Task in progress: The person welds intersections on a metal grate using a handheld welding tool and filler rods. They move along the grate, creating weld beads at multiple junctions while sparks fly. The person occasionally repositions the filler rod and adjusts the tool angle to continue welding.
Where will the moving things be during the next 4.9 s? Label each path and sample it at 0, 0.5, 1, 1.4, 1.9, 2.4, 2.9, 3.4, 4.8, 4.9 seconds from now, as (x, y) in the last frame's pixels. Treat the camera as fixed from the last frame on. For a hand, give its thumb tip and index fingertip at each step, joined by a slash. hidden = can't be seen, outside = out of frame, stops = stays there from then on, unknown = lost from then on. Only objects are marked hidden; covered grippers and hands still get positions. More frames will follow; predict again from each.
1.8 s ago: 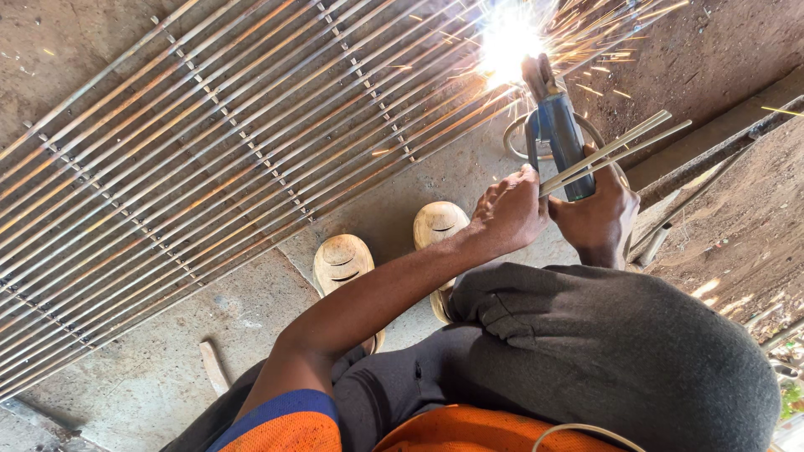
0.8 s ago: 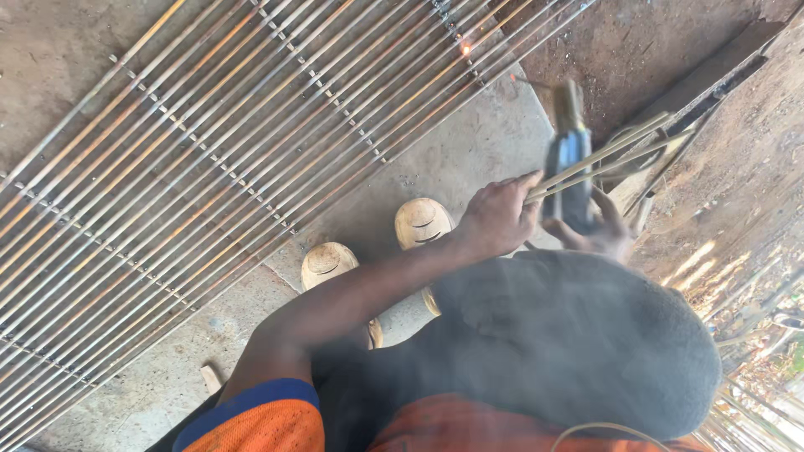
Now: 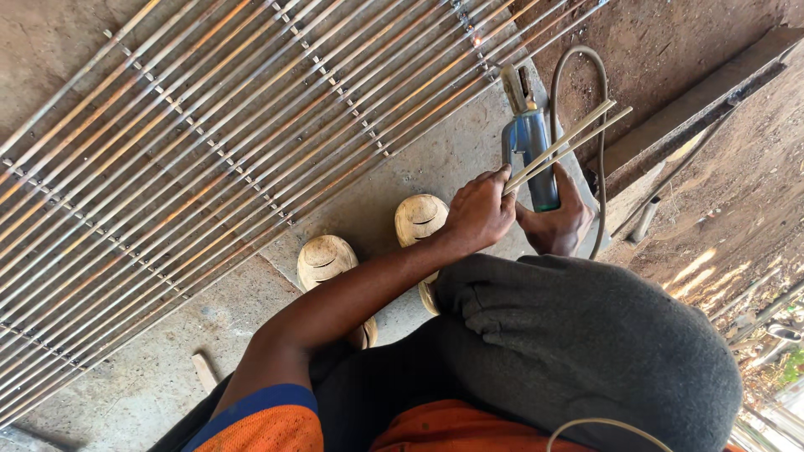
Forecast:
left hand: (511, 192)/(503, 168) (514, 184)/(504, 165) (514, 183)/(504, 163) (513, 183)/(502, 161) (510, 183)/(500, 165) (516, 192)/(509, 173) (518, 191)/(511, 180) stops

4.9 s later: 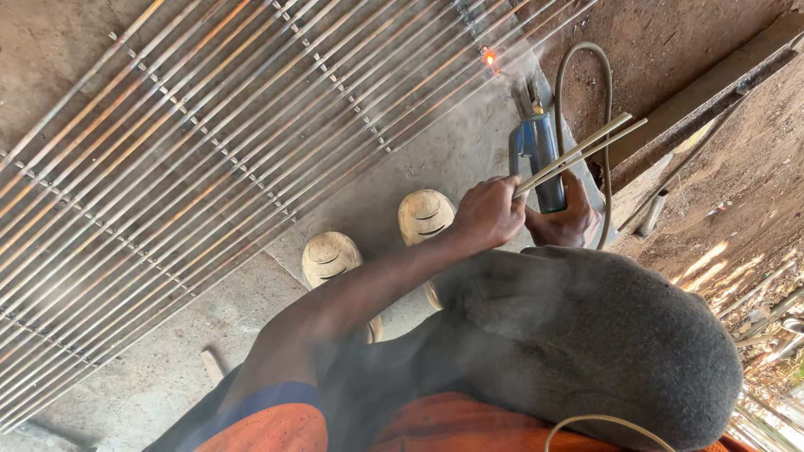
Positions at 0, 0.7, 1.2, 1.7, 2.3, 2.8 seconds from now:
blue electrode holder: (539, 146) (538, 144) (537, 144) (537, 145) (574, 133) hidden
bundle of welding rods: (526, 187) (527, 186) (526, 185) (525, 187) (530, 177) (527, 46)
left hand: (523, 197)/(517, 181) (520, 193)/(517, 192) (520, 196)/(514, 196) (522, 192)/(516, 194) (528, 184)/(529, 167) (523, 66)/(523, 49)
right hand: (515, 194)/(557, 172) (511, 194)/(558, 165) (508, 188)/(559, 162) (509, 189)/(554, 166) (549, 189)/(586, 162) (768, 376)/(789, 369)

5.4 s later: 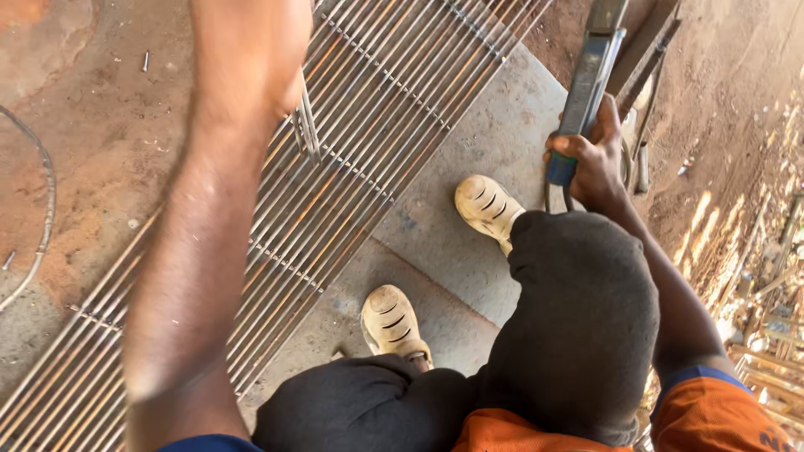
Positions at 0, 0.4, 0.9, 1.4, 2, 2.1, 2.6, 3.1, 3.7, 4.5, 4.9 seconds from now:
blue electrode holder: (590, 78) (536, 82) (420, 44) (387, 24) (384, 28) (383, 28) (385, 28) (382, 29) (389, 26) (392, 37) (391, 39)
bundle of welding rods: hidden (271, 99) (357, 117) (391, 121) (391, 121) (391, 121) (387, 117) (386, 118) (390, 120) (396, 126) (394, 126)
right hand: (561, 139)/(579, 95) (522, 134)/(534, 97) (419, 101)/(439, 39) (373, 76)/(393, 11) (376, 76)/(390, 15) (374, 76)/(389, 15) (381, 86)/(394, 19) (377, 86)/(393, 22) (376, 76)/(394, 15) (384, 86)/(400, 27) (382, 89)/(398, 29)

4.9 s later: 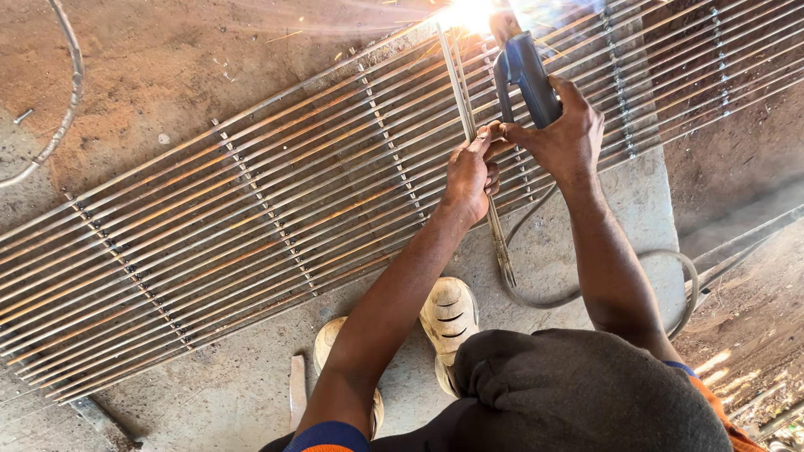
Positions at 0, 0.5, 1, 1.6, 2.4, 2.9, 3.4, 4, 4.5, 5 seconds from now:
blue electrode holder: (528, 68) (525, 66) (524, 67) (530, 80) (526, 78) (525, 77) (535, 90) (531, 89) stops
bundle of welding rods: (475, 148) (474, 147) (473, 148) (477, 158) stops
left hand: (483, 131)/(503, 131) (480, 130)/(501, 128) (480, 131)/(500, 133) (484, 139)/(503, 139) (482, 137)/(502, 135) (481, 137)/(500, 135) (491, 147)/(508, 148) (484, 147)/(501, 150) (485, 146)/(505, 142) (482, 144)/(502, 142)
right hand: (487, 114)/(541, 60) (483, 116)/(537, 65) (489, 117)/(539, 65) (494, 126)/(545, 78) (489, 131)/(544, 77) (486, 129)/(539, 75) (502, 132)/(551, 89) (498, 131)/(545, 89) (493, 134)/(544, 86) (489, 134)/(541, 85)

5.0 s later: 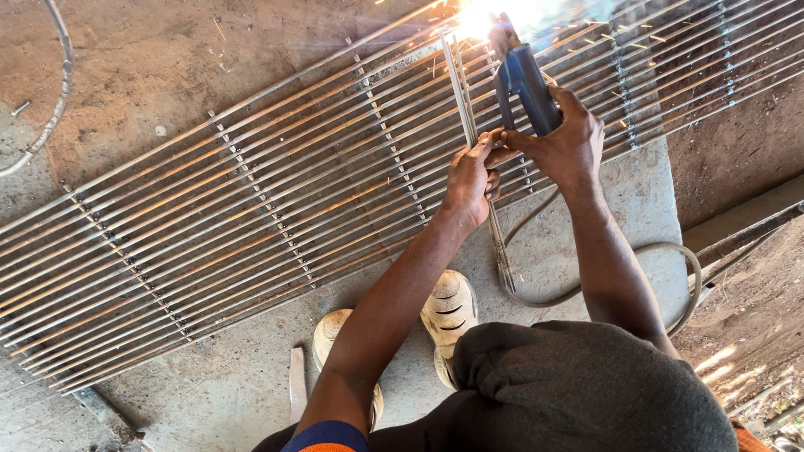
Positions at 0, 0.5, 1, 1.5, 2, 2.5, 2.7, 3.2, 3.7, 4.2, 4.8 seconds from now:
blue electrode holder: (528, 78) (537, 77) (533, 87) (531, 89) (529, 88) (526, 87) (540, 87) (530, 98) stops
left hand: (482, 137)/(504, 135) (488, 139)/(507, 139) (488, 145)/(504, 150) (487, 143)/(508, 143) (485, 144)/(505, 143) (484, 144)/(504, 143) (490, 145)/(509, 147) stops
right hand: (489, 125)/(543, 75) (499, 120)/(550, 76) (498, 129)/(552, 88) (495, 132)/(545, 89) (493, 132)/(544, 87) (496, 133)/(543, 90) (503, 135)/(556, 91) (500, 145)/(553, 103) (498, 142)/(547, 101) (494, 141)/(544, 101) (507, 140)/(545, 100)

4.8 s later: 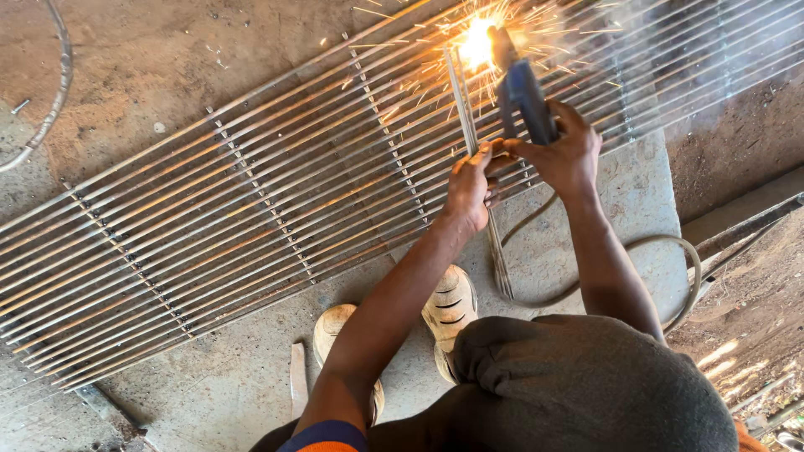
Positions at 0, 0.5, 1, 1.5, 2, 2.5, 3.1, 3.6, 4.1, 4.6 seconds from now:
blue electrode holder: (525, 90) (538, 113) (614, 116) (681, 32) (581, 148) (571, 183) (522, 202) (508, 205) (503, 205) (529, 195)
bundle of welding rods: (477, 163) (482, 164) (425, 165) (433, 148) (427, 132) (386, 106) (255, 148) (250, 152) (243, 159) (332, 114)
single welding rod: hidden hidden hidden hidden (441, 111) (422, 84) (234, 108) (226, 111) (220, 117) (359, 46)
left hand: (485, 147)/(503, 145) (490, 146)/(516, 140) (436, 149)/(439, 146) (442, 135)/(449, 132) (444, 123)/(447, 120) (413, 99)/(421, 93) (258, 120)/(255, 110) (242, 126)/(245, 124) (245, 136)/(247, 129) (323, 75)/(300, 44)
right hand: (505, 135)/(543, 94) (572, 122)/(520, 116) (625, 152)/(584, 119) (655, 84)/(670, 57) (587, 194)/(556, 150) (567, 245)/(537, 188) (519, 255)/(493, 212) (504, 258)/(487, 215) (502, 254)/(484, 216) (562, 256)/(505, 196)

